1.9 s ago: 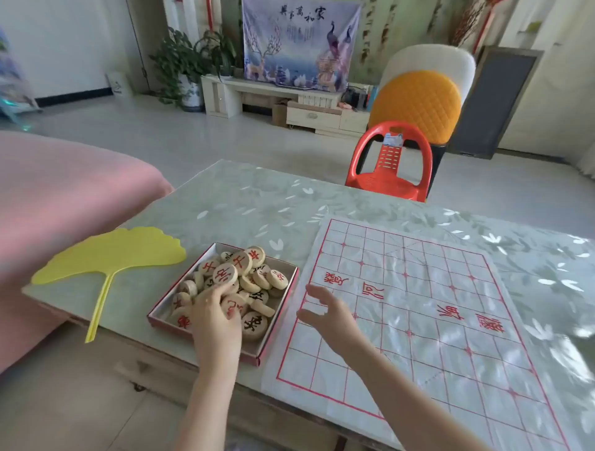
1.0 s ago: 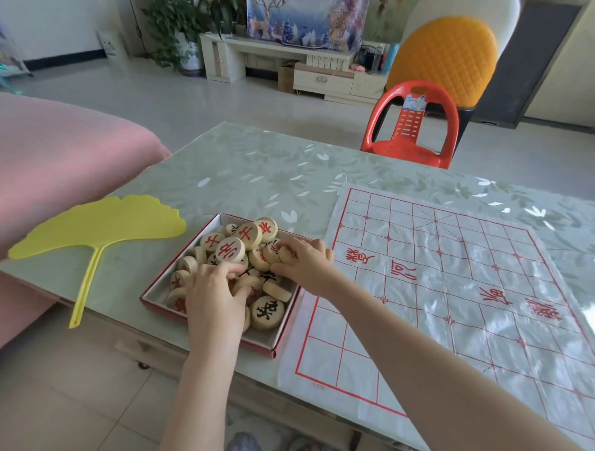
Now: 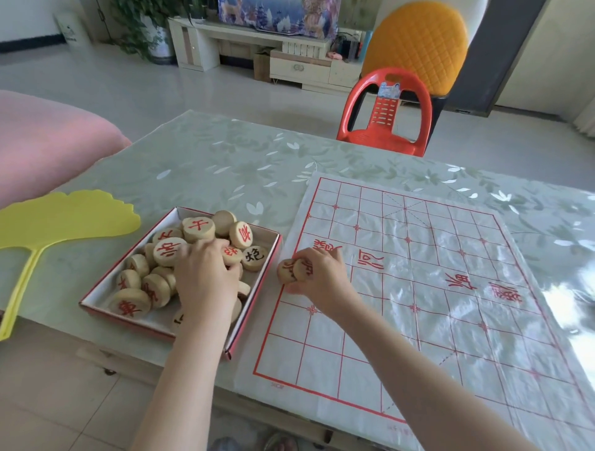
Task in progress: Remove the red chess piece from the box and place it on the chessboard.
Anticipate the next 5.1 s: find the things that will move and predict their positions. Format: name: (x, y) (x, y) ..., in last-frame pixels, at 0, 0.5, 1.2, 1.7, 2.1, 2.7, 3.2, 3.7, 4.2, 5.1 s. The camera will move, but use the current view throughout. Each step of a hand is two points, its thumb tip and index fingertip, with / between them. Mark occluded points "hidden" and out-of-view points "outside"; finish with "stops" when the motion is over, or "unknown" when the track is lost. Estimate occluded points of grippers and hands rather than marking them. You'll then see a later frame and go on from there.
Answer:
red soldier chess piece: (302, 270) (372, 278) (357, 288) stops
red cannon chess piece: (230, 254) (226, 244) (201, 226) (172, 251) (204, 245) (321, 305) (318, 307) stops
red cannon chess piece: hidden hidden (202, 290) (199, 288) (242, 276) (412, 348) (536, 368) stops
red general chess piece: (170, 250) (170, 250) (170, 250) (170, 250) (170, 250) (170, 250) (170, 250) (170, 250) (170, 250) (155, 247)
left hand: (232, 260)/(225, 243) (239, 255)/(224, 225) (224, 239)/(201, 208) (194, 265)/(172, 228) (224, 259)/(207, 224) (337, 324)/(322, 291) (382, 316)/(379, 295) (384, 308)/(390, 297) (248, 295)/(255, 280) (179, 266)/(176, 241)
right hand: (284, 283)/(293, 252) (345, 290)/(359, 255) (325, 289)/(325, 268) (197, 285)/(197, 264) (250, 262)/(239, 245) (418, 333)/(413, 328) (548, 358)/(543, 351) (559, 361)/(560, 358) (365, 322)/(355, 315) (226, 272)/(224, 241)

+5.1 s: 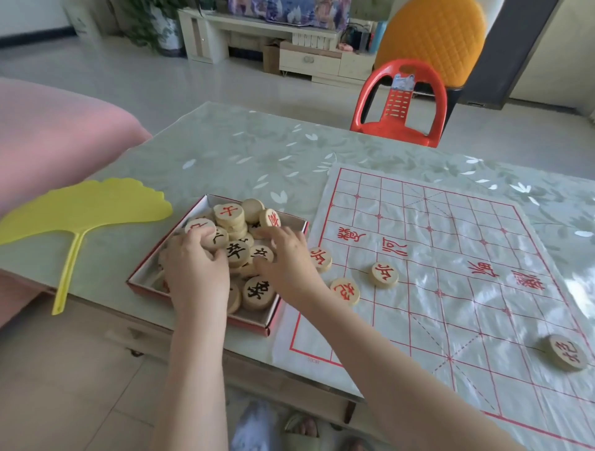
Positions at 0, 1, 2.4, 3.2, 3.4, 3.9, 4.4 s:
red general chess piece: (199, 229) (210, 226) (279, 263) (456, 381) (454, 380) (460, 387) (465, 395)
red elephant chess piece: (271, 219) (261, 232) (325, 246) (551, 371) (575, 383) (571, 401) (594, 428)
red advisor chess piece: (229, 214) (229, 214) (313, 252) (528, 372) (550, 383) (554, 397) (527, 380)
left hand: (218, 249)/(214, 225) (228, 231)/(201, 215) (311, 272)/(281, 248) (505, 416)/(462, 366) (501, 413)/(462, 364) (555, 392)/(545, 370) (523, 387)/(514, 349)
right hand: (260, 255)/(257, 226) (250, 231)/(257, 213) (309, 268)/(318, 239) (525, 394)/(532, 354) (546, 405)/(553, 365) (540, 431)/(554, 378) (563, 448)/(583, 406)

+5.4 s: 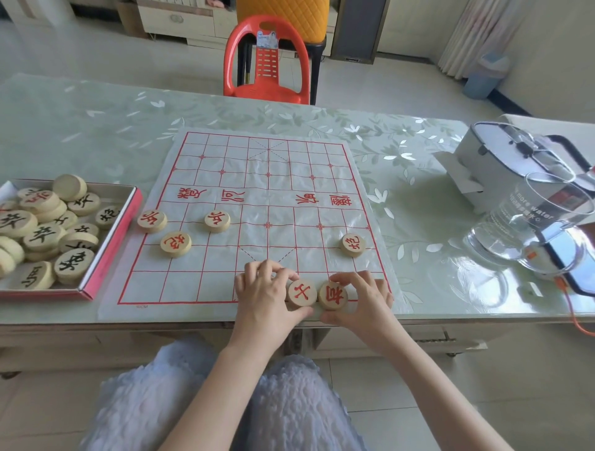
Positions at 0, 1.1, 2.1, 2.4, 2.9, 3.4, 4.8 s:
red chariot chess piece: hidden outside outside outside (115, 295) hidden (120, 293)
red soldier chess piece: hidden hidden (41, 216) (95, 212) (184, 244) (202, 246) (268, 219)
red soldier chess piece: hidden hidden (27, 244) (92, 238) (193, 265) (215, 265) (323, 224)
left hand: (317, 306)/(299, 276) outside outside (26, 291)/outside (132, 305)/(111, 268) (181, 265)/(167, 216) (282, 217)/(264, 199)
right hand: (317, 314)/(328, 277) (55, 248)/(44, 232) (34, 218)/(16, 220) (96, 213)/(78, 216) (181, 243)/(174, 242) (200, 248)/(195, 241) (306, 225)/(321, 198)

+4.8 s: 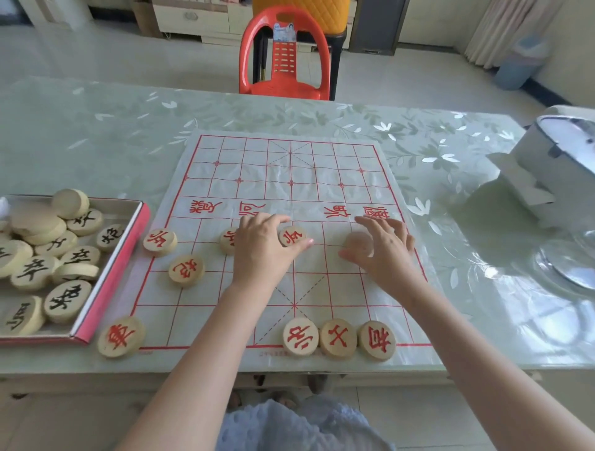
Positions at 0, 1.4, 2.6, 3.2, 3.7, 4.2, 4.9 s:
red soldier chess piece: (33, 219) (34, 219) (21, 220) (91, 234) (137, 227) (342, 229) (413, 242)
red horse chess piece: (70, 204) (70, 203) (104, 231) (170, 341) stops
left hand: (311, 237)/(288, 215) (40, 215)/(23, 199) (47, 228)/(4, 192) (108, 246)/(84, 212) (153, 242)/(137, 211) (359, 247)/(343, 217) (431, 249)/(412, 222)
right hand: (339, 245)/(355, 212) (78, 202)/(59, 168) (87, 244)/(85, 199) (147, 361)/(140, 302) (185, 324)/(186, 287) (416, 296)/(409, 271) (452, 308)/(450, 283)

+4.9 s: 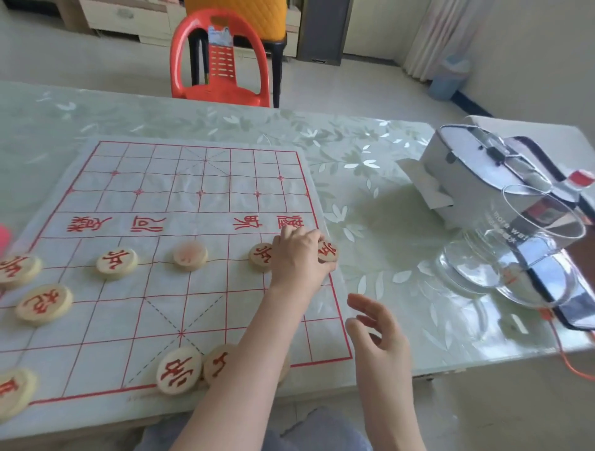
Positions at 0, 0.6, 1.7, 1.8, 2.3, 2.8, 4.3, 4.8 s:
red elephant chess piece: hidden hidden hidden hidden outside outside (61, 384) (59, 389)
red horse chess piece: hidden hidden outside outside outside outside outside (85, 272)
left hand: (339, 257)/(323, 231) (168, 234)/(169, 217) outside outside outside outside (15, 299)/(7, 247) (108, 297)/(105, 247)
right hand: (348, 321)/(342, 296) (255, 307)/(258, 281) outside outside outside outside (27, 417)/(42, 353) (187, 298)/(189, 277)

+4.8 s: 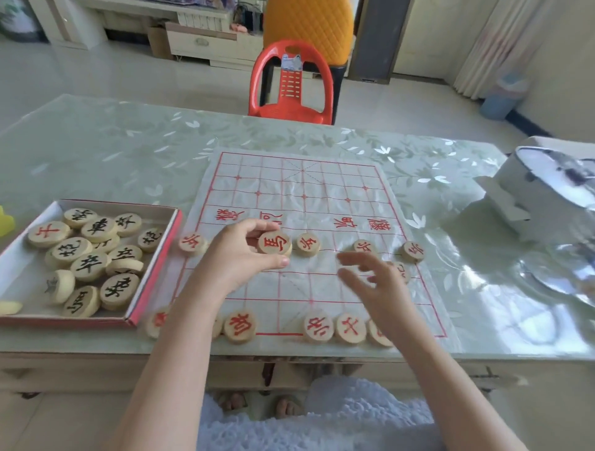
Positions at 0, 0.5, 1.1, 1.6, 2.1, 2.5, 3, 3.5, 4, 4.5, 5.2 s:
red horse chess piece: (274, 244) (432, 320) (418, 326) stops
red chariot chess piece: (8, 308) (8, 308) (8, 308) (8, 308) (13, 291) (16, 277) (21, 257) outside (61, 240) (218, 243) (246, 245)
red advisor chess piece: (48, 232) (48, 232) (48, 232) (48, 232) (48, 232) (48, 232) (48, 232) (52, 230) (180, 257) (295, 317) (281, 321)
left hand: (290, 263)/(283, 228) (459, 344)/(443, 301) (442, 342)/(432, 297) (243, 232)/(245, 222) (44, 280)/(48, 255) (27, 306)/(21, 281) outside/(14, 241) (12, 261)/outside (86, 240)/(65, 220) (241, 259)/(229, 231) (265, 265)/(256, 233)
right hand: (338, 269)/(335, 256) (461, 296)/(454, 284) (444, 291)/(437, 278) (348, 272)/(349, 255) (211, 266)/(208, 248) (166, 280)/(160, 262) (131, 256)/(118, 247) (42, 242)/(51, 218) (168, 281)/(166, 234) (281, 340)/(279, 291) (270, 342)/(268, 283)

